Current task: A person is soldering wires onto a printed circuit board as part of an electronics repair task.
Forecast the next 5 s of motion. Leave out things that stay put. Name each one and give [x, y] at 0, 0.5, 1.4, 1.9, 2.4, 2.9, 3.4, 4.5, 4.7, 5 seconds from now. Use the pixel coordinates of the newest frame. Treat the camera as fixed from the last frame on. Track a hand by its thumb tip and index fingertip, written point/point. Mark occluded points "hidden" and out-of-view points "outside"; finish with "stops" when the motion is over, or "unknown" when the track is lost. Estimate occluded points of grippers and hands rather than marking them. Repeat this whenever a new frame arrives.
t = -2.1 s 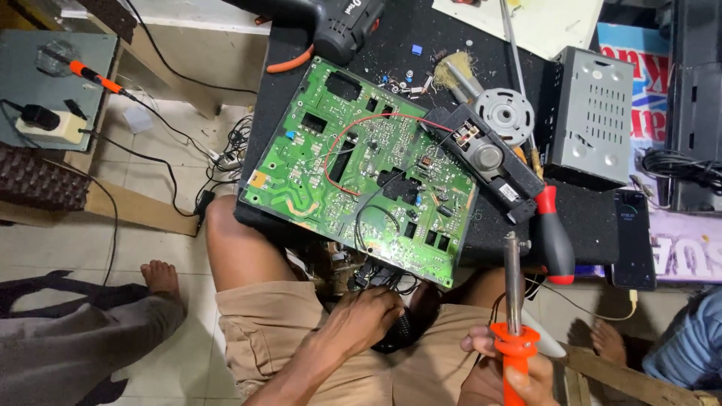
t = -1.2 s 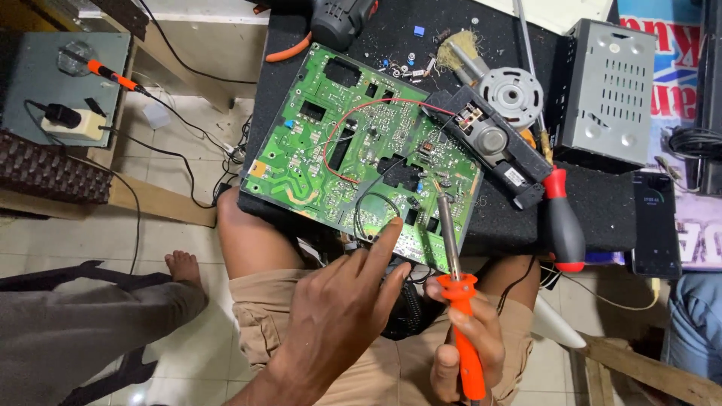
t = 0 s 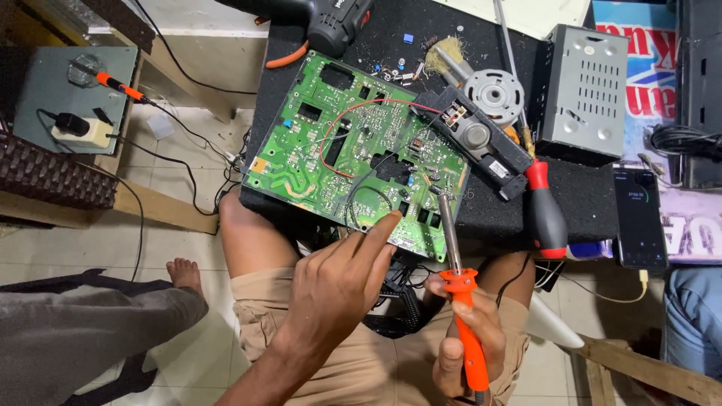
orange-handled soldering iron: [460, 284] [460, 286] [461, 289] [461, 290] [455, 294] [448, 292] [450, 284] [458, 289] stops
thin black wire: [351, 192] [351, 192] [351, 192] [351, 192] [357, 186] [361, 178] [349, 189] [348, 209] stops
left hand: [388, 243]/[396, 214] [378, 242]/[394, 210] [392, 241]/[383, 215] [399, 253]/[388, 225] [371, 208]/[352, 208] [353, 191]/[350, 189] [326, 195]/[330, 189] [361, 260]/[364, 256] stops
right hand: [453, 345]/[462, 311] [454, 346]/[461, 311] [455, 349]/[461, 313] [456, 352]/[461, 316] [451, 355]/[456, 319] [441, 349]/[447, 315] [439, 341]/[447, 307] [448, 346]/[456, 309] stops

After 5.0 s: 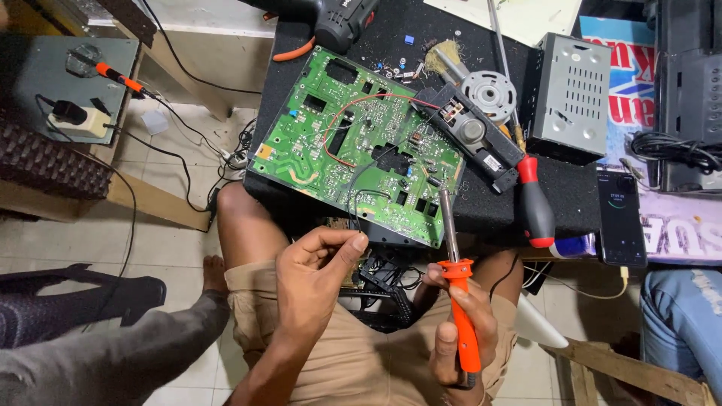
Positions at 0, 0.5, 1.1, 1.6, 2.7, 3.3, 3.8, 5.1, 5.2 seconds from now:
orange-handled soldering iron: [457, 274] [462, 276] [466, 282] [486, 294] [503, 315] [525, 315] [528, 305] [502, 294] [501, 294]
thin black wire: [350, 196] [351, 198] [351, 201] [354, 197] [348, 187] [353, 182] [358, 177] [349, 174] [349, 174]
left hand: [362, 241]/[361, 237] [367, 246]/[370, 253] [384, 254]/[386, 256] [419, 262]/[420, 263] [364, 238]/[373, 229] [369, 223]/[380, 225] [385, 223]/[395, 225] [380, 218]/[384, 223] [376, 216]/[385, 223]
right hand: [447, 327]/[455, 294] [451, 326]/[460, 295] [458, 334]/[468, 301] [488, 349]/[495, 312] [527, 377]/[520, 333] [572, 380]/[547, 327] [587, 360]/[551, 314] [541, 331]/[546, 311] [537, 330]/[544, 312]

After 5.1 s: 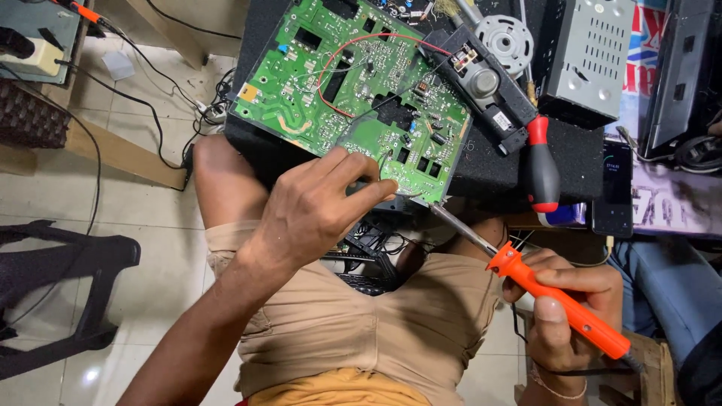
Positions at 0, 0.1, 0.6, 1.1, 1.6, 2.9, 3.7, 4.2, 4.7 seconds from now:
orange-handled soldering iron: [508, 262] [507, 261] [503, 256] [503, 254] [501, 255] [501, 249] [506, 239] stops
right hand: [547, 300]/[552, 280] [544, 299]/[551, 280] [541, 293]/[547, 274] [542, 288]/[549, 269] [538, 285]/[544, 271] [540, 283]/[539, 268] [555, 263]/[551, 252] [558, 264]/[558, 249] [557, 267]/[558, 251]

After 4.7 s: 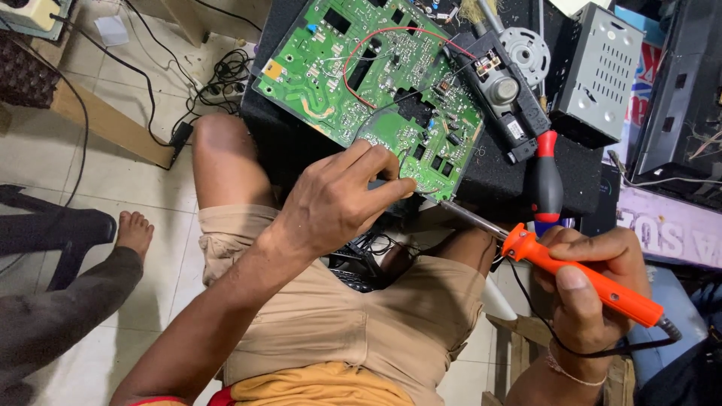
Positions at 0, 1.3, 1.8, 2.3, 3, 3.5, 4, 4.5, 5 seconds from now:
orange-handled soldering iron: [522, 244] [525, 229] [527, 229] [520, 235] [516, 238] [521, 226] [510, 240] [503, 247] [517, 236]
right hand: [569, 269]/[568, 255] [573, 230]/[579, 235] [575, 233]/[581, 236] [567, 242]/[573, 246] [560, 243]/[567, 250] [570, 219]/[581, 238] [546, 246]/[558, 253] [529, 264]/[555, 269] [565, 241]/[570, 252]

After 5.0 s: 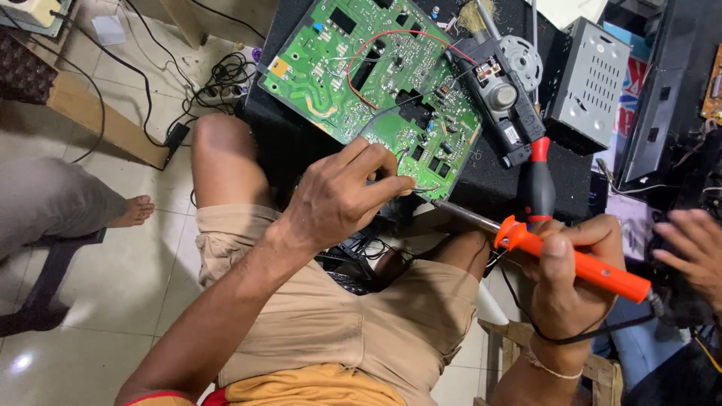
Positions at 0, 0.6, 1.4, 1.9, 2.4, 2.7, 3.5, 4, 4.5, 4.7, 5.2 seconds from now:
left hand: [407, 182]/[407, 180] [407, 179]/[405, 179] [407, 179]/[405, 181] [408, 182]/[407, 180] [405, 181]/[404, 181] [399, 177]/[409, 180] [396, 176]/[405, 181] [389, 171]/[404, 181] [392, 173]/[405, 181] [387, 173]/[404, 182] [399, 177]/[404, 182]
right hand: [560, 238]/[564, 250] [534, 266]/[553, 271] [558, 246]/[564, 257] [551, 250]/[563, 259] [568, 240]/[572, 258] [566, 245]/[570, 260] [565, 233]/[569, 249] [554, 238]/[562, 254] [537, 252]/[550, 268] [550, 243]/[557, 262] [556, 243]/[561, 263]

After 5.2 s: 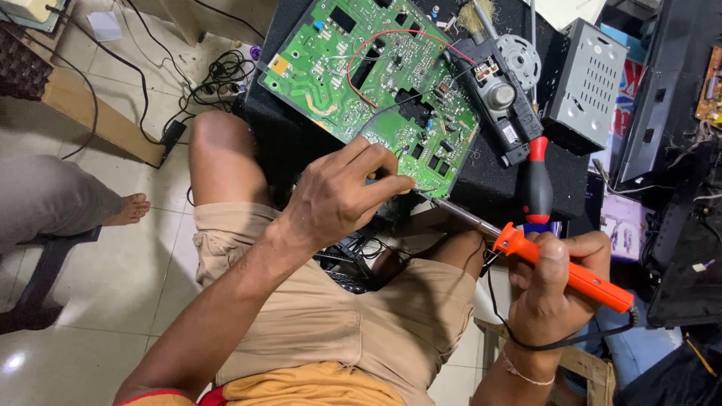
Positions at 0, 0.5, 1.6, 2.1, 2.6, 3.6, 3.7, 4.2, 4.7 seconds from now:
left hand: [400, 176]/[405, 180] [399, 175]/[410, 180] [399, 177]/[404, 189] [394, 185]/[405, 192] [416, 195]/[402, 190] [406, 188]/[393, 198] [405, 188]/[393, 196] [415, 193]/[399, 192] [409, 187]/[401, 194]
right hand: [556, 241]/[560, 261] [556, 244]/[562, 264] [565, 249]/[566, 265] [564, 251]/[566, 265] [560, 248]/[557, 266] [563, 250]/[563, 266] [557, 250]/[562, 266] [550, 253]/[558, 265] [551, 257]/[559, 269]

